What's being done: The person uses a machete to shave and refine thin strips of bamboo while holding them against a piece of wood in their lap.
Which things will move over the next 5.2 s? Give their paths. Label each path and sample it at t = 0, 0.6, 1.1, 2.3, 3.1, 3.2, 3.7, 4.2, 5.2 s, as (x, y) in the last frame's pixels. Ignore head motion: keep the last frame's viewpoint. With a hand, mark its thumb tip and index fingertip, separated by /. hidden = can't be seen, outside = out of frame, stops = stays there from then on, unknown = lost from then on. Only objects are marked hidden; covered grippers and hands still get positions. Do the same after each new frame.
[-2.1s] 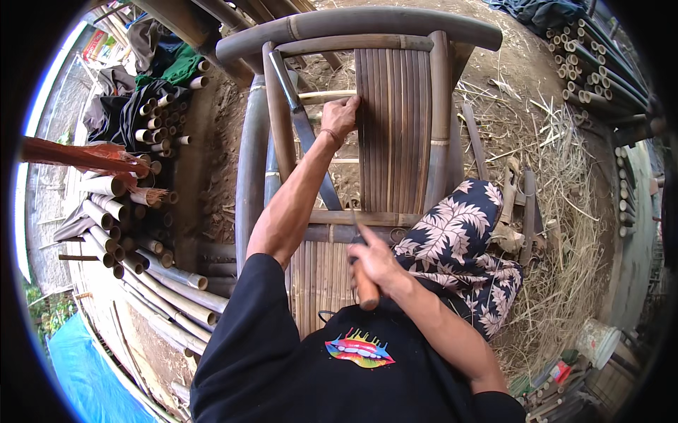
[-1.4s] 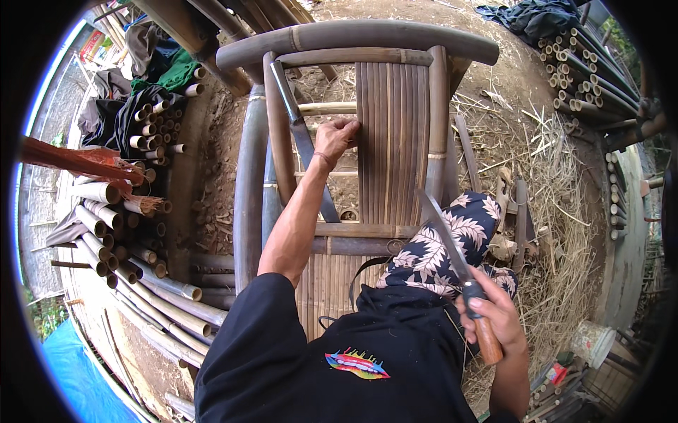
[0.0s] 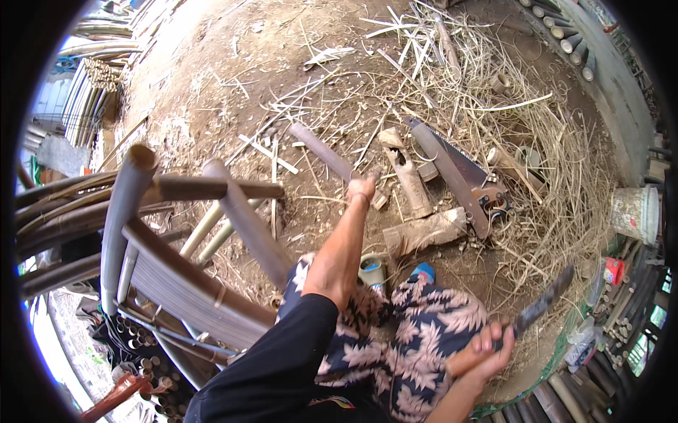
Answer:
machete with wooden handle: (527, 317) (530, 276) (556, 208) (487, 255) (487, 221) (485, 221) (436, 250) (516, 246) (473, 263)
dark-skinned bamboo slat: (328, 157) (356, 151) (489, 142) (448, 240) (465, 223) (461, 226) (464, 196) (473, 222) (476, 205)
left hand: (373, 177)/(363, 186) (394, 189)/(394, 189) (501, 217)/(490, 163) (472, 262)/(482, 254) (525, 212)/(504, 203) (519, 206)/(511, 203) (476, 170)/(476, 163) (489, 242)/(504, 228) (523, 208)/(518, 190)
right hand: (513, 330)/(507, 319) (525, 297)/(517, 269) (524, 233)/(530, 207) (477, 307)/(478, 302) (477, 247)/(484, 249) (478, 243)/(486, 247) (431, 276)/(438, 280) (494, 309)/(491, 304) (466, 280)/(470, 281)

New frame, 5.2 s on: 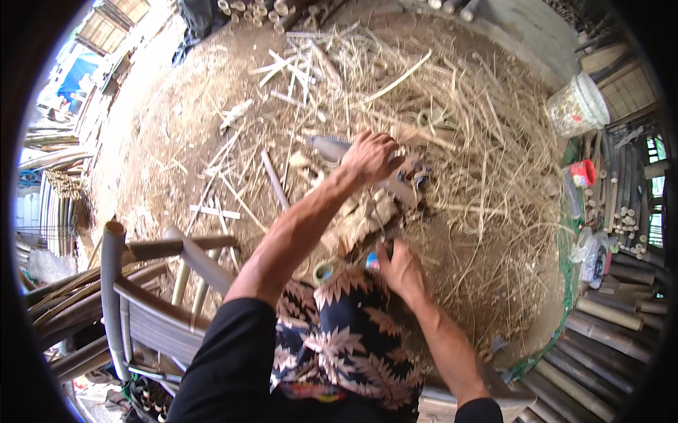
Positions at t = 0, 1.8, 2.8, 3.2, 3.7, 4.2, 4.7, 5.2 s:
machete with wooden handle: (383, 227) (386, 220) (375, 207) (384, 212) (445, 217) (311, 321) (530, 178) (303, 320)
dark-skinned bamboo slat: (376, 182) (364, 180) (362, 186) (358, 183) (350, 254) (323, 270) (321, 348) (298, 317)
left hand: (404, 160)/(398, 149) (318, 179)/(332, 195) (333, 205)/(343, 210) (327, 192)/(341, 198) (346, 274)/(350, 274) (305, 352)/(314, 344) (286, 410)/(293, 401) (292, 386)/(308, 367)
right hand: (382, 244)/(392, 244) (391, 241)/(396, 243) (381, 229)/(385, 234) (389, 232)/(392, 236) (450, 258)/(462, 243) (329, 351)/(363, 323) (523, 205)/(512, 224) (325, 355)/(353, 337)

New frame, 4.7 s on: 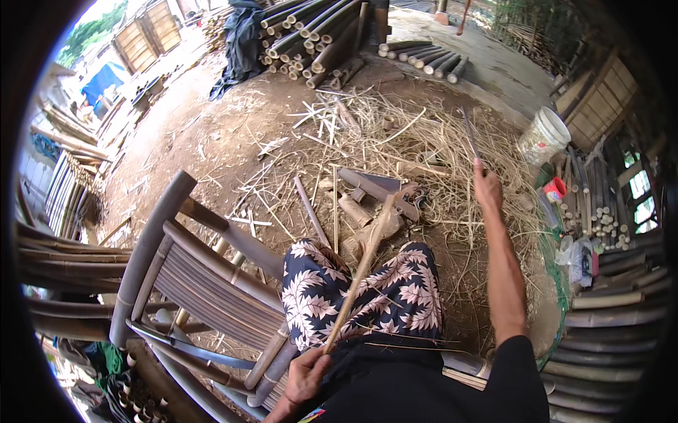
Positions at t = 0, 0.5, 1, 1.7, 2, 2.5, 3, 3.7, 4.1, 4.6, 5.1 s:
machete with wooden handle: (474, 148) (354, 229) (452, 157) (350, 232) (393, 159) (420, 157) (375, 197) (431, 164) (384, 220) (344, 253) (422, 155)
dark-skinned bamboo slat: (360, 273) (359, 204) (372, 270) (347, 193) (370, 250) (355, 245) (368, 221) (346, 258) (323, 310) (338, 220) (352, 262)
left hand: (325, 352)/(330, 346) (347, 279)/(357, 270) (338, 351)/(346, 339) (341, 264)/(354, 257) (346, 316)/(360, 304) (334, 326)/(347, 319) (355, 289)/(357, 280) (331, 327)/(333, 316) (351, 270)/(348, 254) (331, 286)/(333, 274) (329, 331)/(335, 320)
right hand: (473, 161)/(474, 182) (371, 252)/(386, 248) (452, 159)/(452, 185) (367, 256)/(384, 253) (407, 188)/(415, 200) (427, 180)/(428, 196) (395, 221)/(410, 230) (426, 186)/(431, 201) (369, 228)/(368, 239) (362, 261)/(380, 257) (423, 179)/(431, 197)

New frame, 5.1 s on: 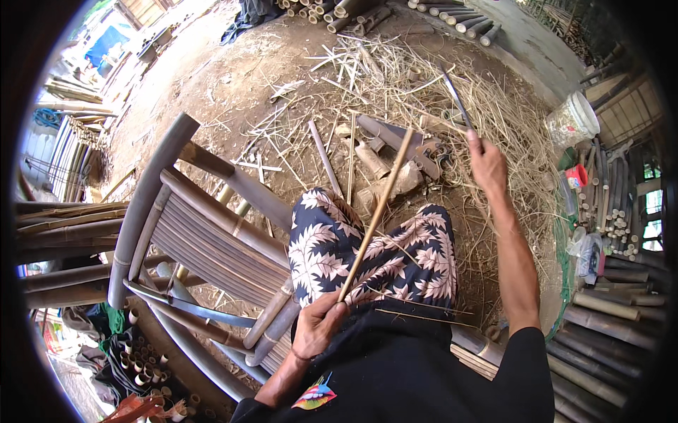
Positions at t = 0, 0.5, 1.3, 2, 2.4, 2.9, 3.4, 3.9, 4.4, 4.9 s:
machete with wooden handle: (463, 111) (390, 161) (422, 128) (365, 206) (459, 115) (361, 199) (444, 166) (440, 162) (419, 156) (443, 175)
dark-skinned bamboo slat: (375, 220) (378, 198) (384, 220) (366, 212) (376, 251) (366, 211) (154, 269) (198, 280) (206, 281) (209, 299)
left hand: (342, 297)/(348, 284) (362, 250)/(366, 229) (356, 286)/(362, 267) (348, 247)/(365, 232) (339, 301)/(358, 283) (354, 262)/(367, 253) (182, 295)/(187, 288) (218, 297)/(241, 302) (167, 260)/(140, 260) (162, 284)/(146, 281)
right hand: (463, 138)/(467, 159) (408, 194)/(422, 197) (438, 163)/(445, 169) (385, 230)/(405, 221) (457, 149)/(458, 166) (388, 224)/(407, 213) (451, 169)/(450, 190) (447, 170)/(450, 191) (428, 159)/(430, 180) (447, 170)/(446, 191)

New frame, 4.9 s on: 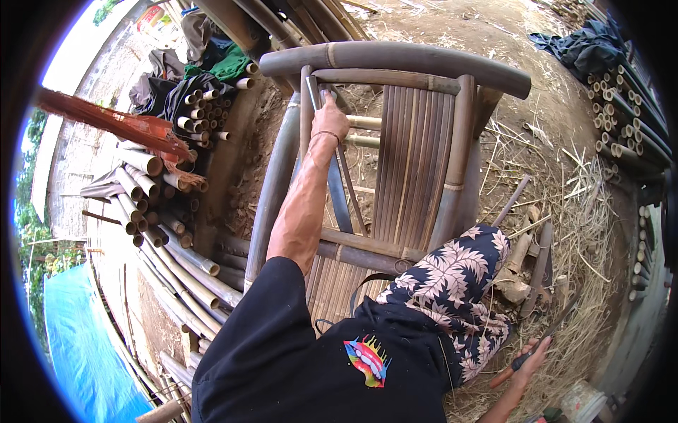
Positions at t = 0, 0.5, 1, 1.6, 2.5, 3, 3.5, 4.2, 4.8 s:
machete with wooden handle: (546, 336) (539, 334) (532, 331) (535, 342) (496, 372) (491, 349) (521, 291) (517, 285) (522, 302)
dark-skinned bamboo slat: (345, 169) (349, 167) (355, 157) (369, 161) hidden hidden hidden hidden hidden
thin bamboo strip: (527, 228) (527, 228) (527, 228) (527, 228) (527, 228) (512, 230) (545, 253) (528, 274) (534, 255)
left hand: (336, 113)/(323, 90) (341, 116)/(332, 94) (356, 101)/(347, 84) (355, 186)/(359, 207) (534, 229)/(526, 227) (515, 229)/(511, 227) (541, 272)/(541, 267) (530, 283)/(534, 279) (533, 279)/(532, 274)

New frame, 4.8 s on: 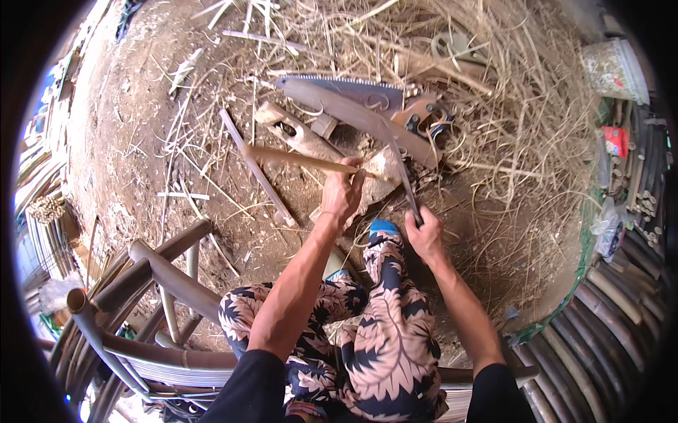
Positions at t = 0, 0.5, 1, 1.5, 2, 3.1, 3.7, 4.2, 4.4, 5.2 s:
machete with wooden handle: (406, 182) (462, 240) (267, 418) outside (256, 416) (295, 363) outside (538, 400) outside (261, 395)
thin bamboo strip: (316, 164) (246, 276) outside outside outside outside outside outside outside (258, 412)
left hand: (364, 168)/(357, 163) (265, 321)/(285, 296) outside/(276, 410) outside outside outside outside outside outside/(250, 420) (280, 422)/(279, 405)
right hand: (410, 213)/(412, 209) (453, 320)/(472, 273) outside/(326, 418) outside/(476, 385) outside/(346, 413) outside/(440, 353) outside outside/(463, 365) outside/(316, 422) (300, 422)/(336, 398)

